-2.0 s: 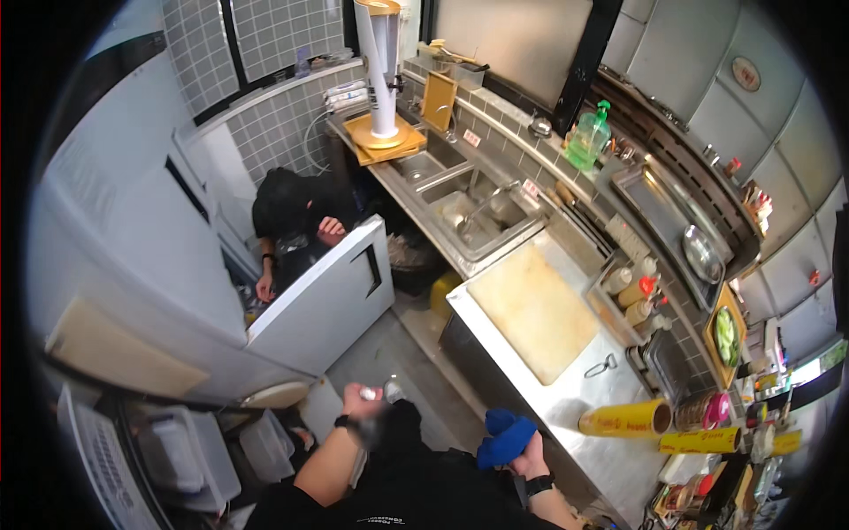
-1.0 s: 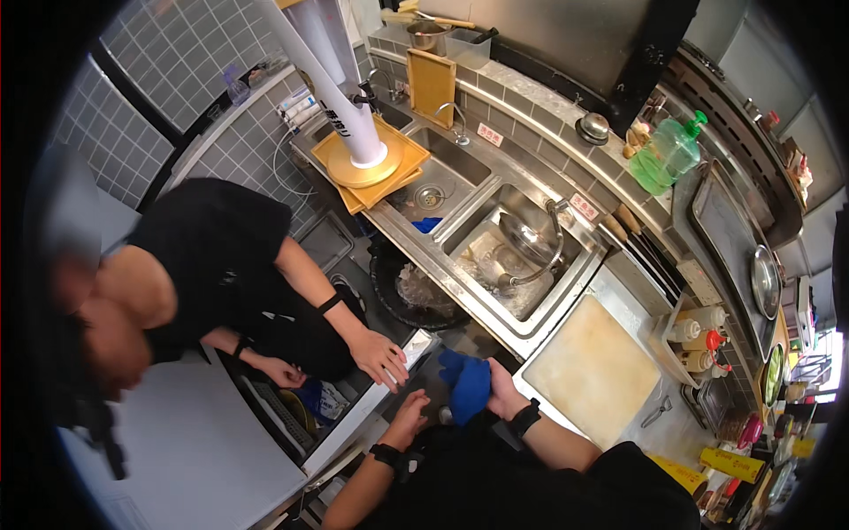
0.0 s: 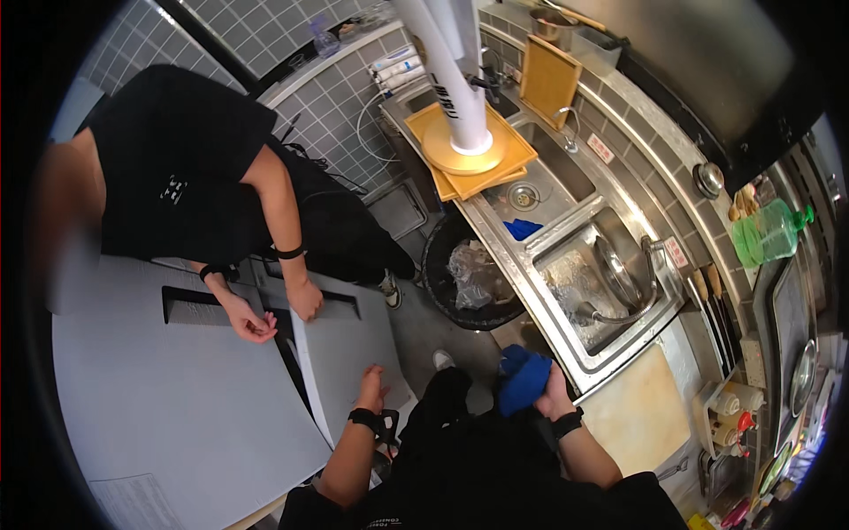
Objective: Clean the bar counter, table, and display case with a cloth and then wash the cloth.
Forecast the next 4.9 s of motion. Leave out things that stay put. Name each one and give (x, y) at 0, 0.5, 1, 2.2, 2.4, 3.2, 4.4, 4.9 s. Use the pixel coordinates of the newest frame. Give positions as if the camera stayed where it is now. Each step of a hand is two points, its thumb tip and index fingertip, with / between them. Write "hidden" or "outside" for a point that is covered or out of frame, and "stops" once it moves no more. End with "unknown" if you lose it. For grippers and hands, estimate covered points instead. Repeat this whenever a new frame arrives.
blue cloth: (523, 379) (471, 361) (458, 336) (547, 309) (553, 297) (467, 251) (309, 158) (292, 218)
white and gold beer tower dispenser: (451, 79) (451, 79) (451, 79) (451, 79) (451, 79) (451, 79) (439, 25) (476, 39)
left hand: (381, 369)/(375, 363) (364, 342)/(371, 337) (403, 296)/(416, 289) (372, 293)/(379, 294) (357, 307)/(364, 309) (389, 148)/(395, 151) (290, 156)/(310, 147) (277, 218)/(291, 211)
right hand: (544, 357)/(524, 353) (491, 340)/(475, 341) (484, 318)/(468, 317) (573, 291)/(547, 282) (581, 279)/(555, 268) (498, 239)/(484, 235) outside outside

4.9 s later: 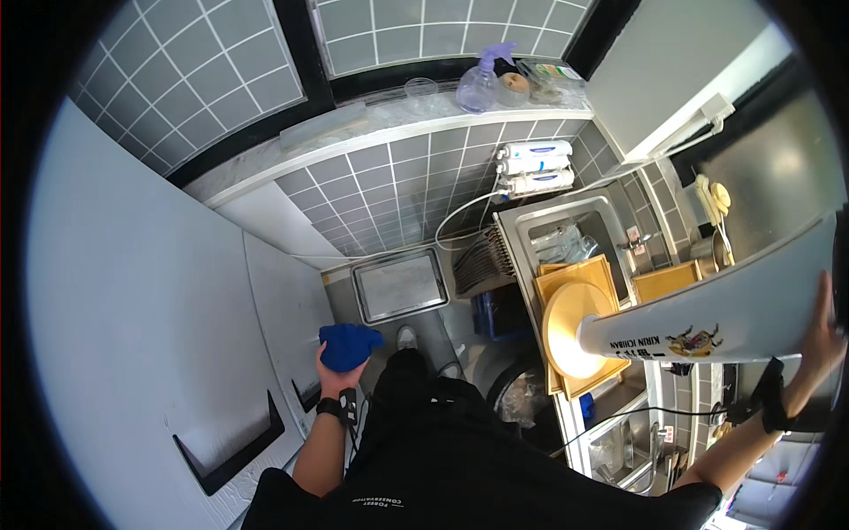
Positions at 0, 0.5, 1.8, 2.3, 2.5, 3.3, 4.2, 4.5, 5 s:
blue cloth: (348, 346) (337, 354) (344, 370) (322, 308) (400, 269) (584, 330) (586, 281) (600, 258) (595, 257)
white and gold beer tower dispenser: (696, 318) (623, 251) (365, 272) (387, 270) (442, 273) stops
stack of wooden trays: (581, 325) (581, 325) (581, 325) (581, 325) (581, 325) (608, 388) (626, 389) stops
left hand: (325, 341)/(343, 328) (318, 349)/(330, 345) (327, 371)/(338, 359) (316, 306)/(328, 296) (389, 253)/(408, 248) (593, 326)/(589, 326) (590, 273)/(589, 278) (600, 244)/(602, 255) (601, 259)/(596, 251)
right hand: (826, 286)/(833, 284) (800, 210)/(825, 199) (358, 303)/(352, 298) (371, 302)/(372, 297) (538, 343)/(547, 342) (594, 445)/(591, 445) (618, 320)/(626, 308) (633, 256)/(640, 246) (610, 264)/(608, 265)

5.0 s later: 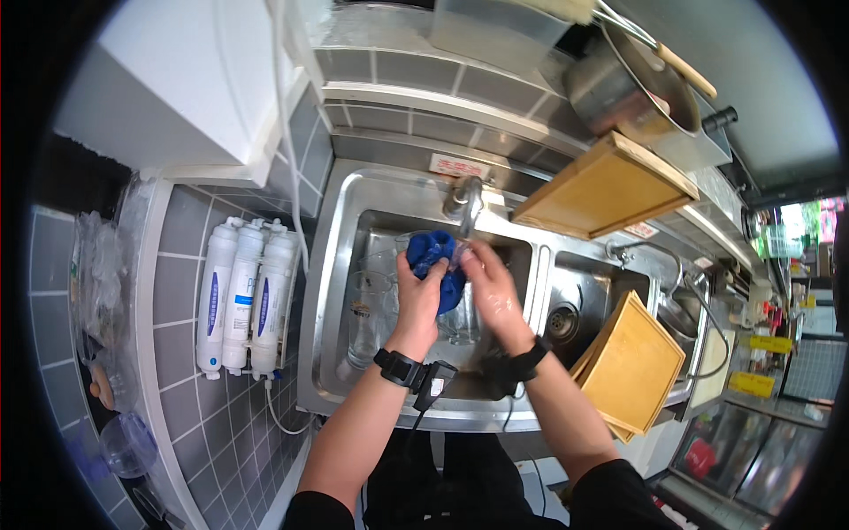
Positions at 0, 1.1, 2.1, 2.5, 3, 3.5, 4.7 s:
blue cloth: (435, 265) (450, 247) (403, 284) (402, 286) (439, 278) (460, 269) (594, 224)
left hand: (445, 262)/(427, 249) (417, 249)/(435, 251) (394, 252)/(400, 252) (394, 238)/(404, 246) (424, 260)/(435, 241) (437, 263)/(437, 251) (494, 316)/(490, 285)
right hand: (464, 254)/(463, 241) (437, 284)/(435, 259) (421, 250)/(424, 253) (442, 256)/(431, 264) (479, 288)/(496, 262) (496, 262)/(505, 255) (658, 241)/(684, 222)

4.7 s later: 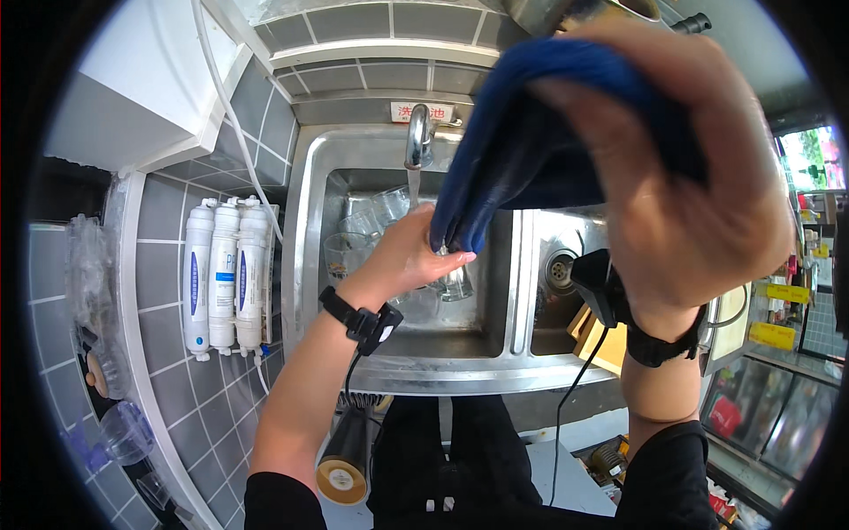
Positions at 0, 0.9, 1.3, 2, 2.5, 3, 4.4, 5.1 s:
blue cloth: (544, 126) (347, 224) (395, 219) (372, 233) (386, 238) (372, 227) (405, 230) (411, 229)
left hand: (467, 261)/(461, 228) (308, 213)/(333, 196) (354, 247)/(346, 209) (373, 234)/(381, 233) (382, 232)/(399, 247) (372, 255)/(358, 237) (373, 204)/(375, 189) (396, 200)/(400, 202)
right hand: (586, 82)/(603, 38) (374, 235)/(384, 197) (404, 232)/(409, 193) (390, 205)/(401, 191) (389, 198)/(387, 190) (363, 210)/(377, 200) (418, 224)/(419, 215) (414, 208)/(426, 211)

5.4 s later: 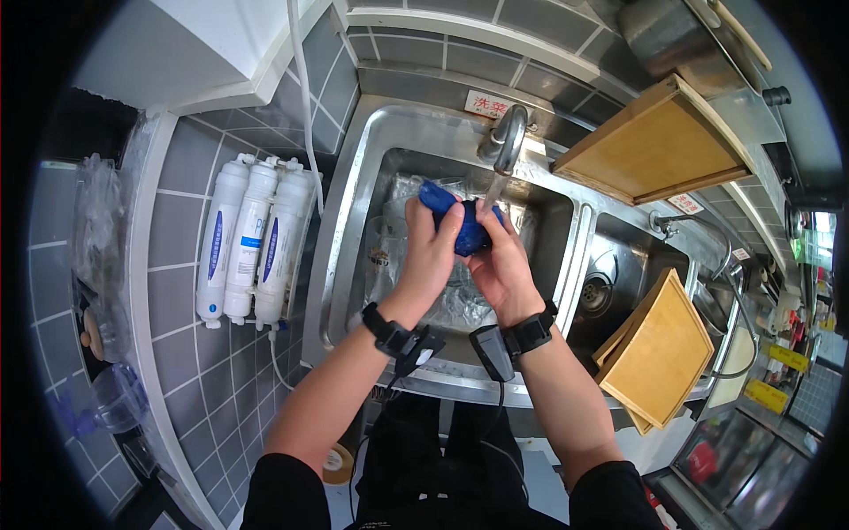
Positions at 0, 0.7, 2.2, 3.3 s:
blue cloth: (460, 221) (474, 242) (479, 195) (429, 251)
left hand: (439, 202)/(444, 199) (483, 249)/(496, 246) (495, 190)/(503, 187) (442, 292)/(435, 286)
right hand: (481, 209)/(482, 204) (490, 200)/(476, 173) (526, 208)/(504, 199) (428, 265)/(448, 245)

